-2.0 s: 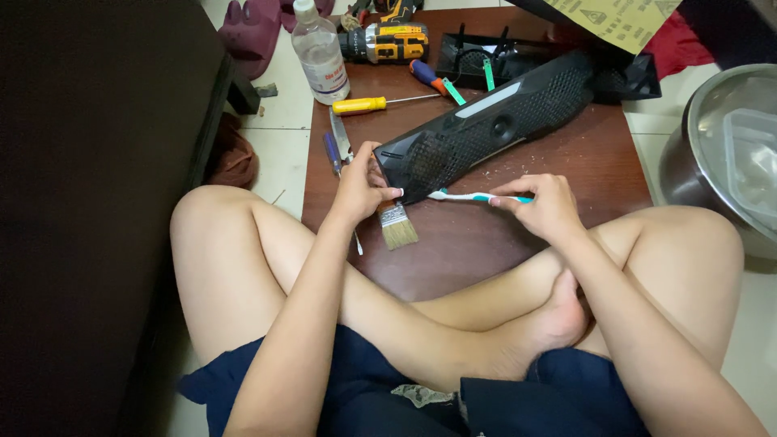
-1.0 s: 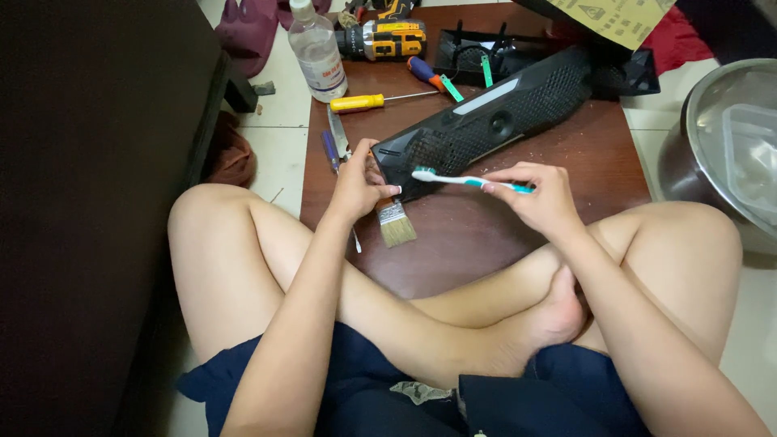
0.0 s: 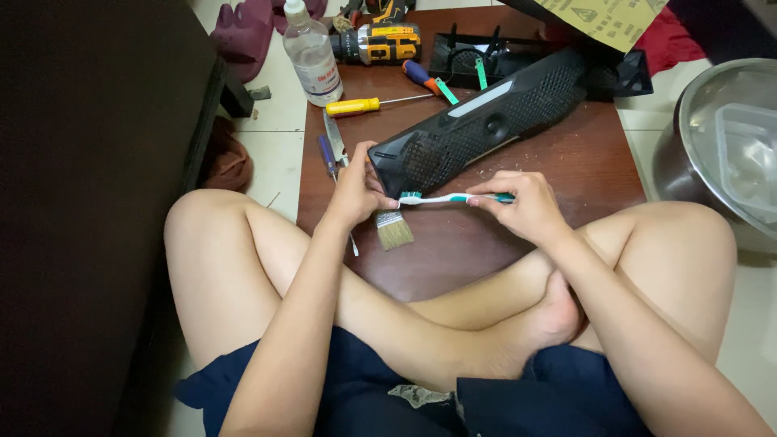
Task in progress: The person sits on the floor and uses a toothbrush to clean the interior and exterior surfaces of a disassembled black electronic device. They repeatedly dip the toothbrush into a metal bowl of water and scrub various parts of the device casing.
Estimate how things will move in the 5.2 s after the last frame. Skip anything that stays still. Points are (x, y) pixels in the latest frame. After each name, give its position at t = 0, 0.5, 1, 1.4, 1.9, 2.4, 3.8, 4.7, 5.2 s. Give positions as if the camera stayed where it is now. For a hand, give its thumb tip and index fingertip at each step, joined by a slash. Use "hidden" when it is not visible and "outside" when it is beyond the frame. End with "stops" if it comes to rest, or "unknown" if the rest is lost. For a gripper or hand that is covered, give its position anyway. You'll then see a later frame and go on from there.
white and teal toothbrush: (456, 198) (453, 190) (461, 181) (472, 178) (496, 170) (487, 172) (487, 167) (493, 159) (499, 154)
right hand: (472, 201)/(472, 189) (471, 194)/(470, 182) (480, 185)/(477, 171) (486, 187)/(485, 174) (513, 176)/(514, 167) (505, 179)/(507, 169) (506, 172)/(509, 163) (509, 170)/(511, 162) (514, 168)/(516, 161)

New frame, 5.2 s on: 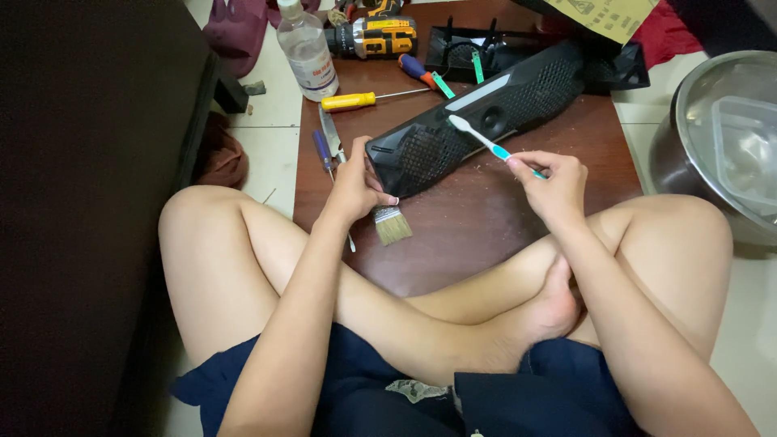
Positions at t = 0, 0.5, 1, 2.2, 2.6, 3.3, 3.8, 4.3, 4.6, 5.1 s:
white and teal toothbrush: (497, 148) (495, 146) (508, 141) (519, 131) (511, 136) (514, 139) (493, 146) (481, 150) (482, 159) (519, 129)
left hand: (395, 205)/(373, 140) (395, 204)/(373, 141) (396, 205)/(374, 141) (396, 204)/(373, 141) (395, 204)/(374, 141) (395, 204)/(374, 142) (396, 206)/(373, 141) (396, 204)/(373, 145) (398, 203)/(377, 143) (390, 184)/(371, 149)
right hand: (512, 162)/(514, 155) (511, 165)/(511, 149) (521, 161)/(523, 146) (522, 163)/(531, 152) (521, 164)/(526, 156) (523, 166)/(529, 158) (503, 177)/(509, 167) (501, 174)/(506, 162) (503, 182)/(506, 171) (519, 153)/(511, 169)

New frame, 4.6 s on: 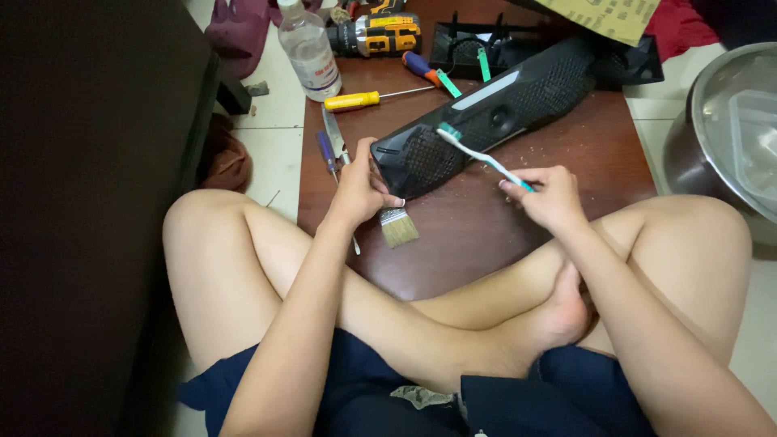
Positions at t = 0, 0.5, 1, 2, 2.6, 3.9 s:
white and teal toothbrush: (487, 159) (524, 129) (505, 135) (483, 157) (479, 164) (491, 140)
black speaker casing with mesh grilles: (484, 117) (478, 112) (470, 121) stops
left hand: (403, 204)/(380, 145) (394, 186)/(375, 151) (385, 188)/(378, 182) stops
right hand: (508, 182)/(511, 171) (524, 153)/(516, 169) (521, 154)/(510, 170) (495, 173)/(501, 193) (503, 169)/(505, 188) (524, 153)/(518, 154)

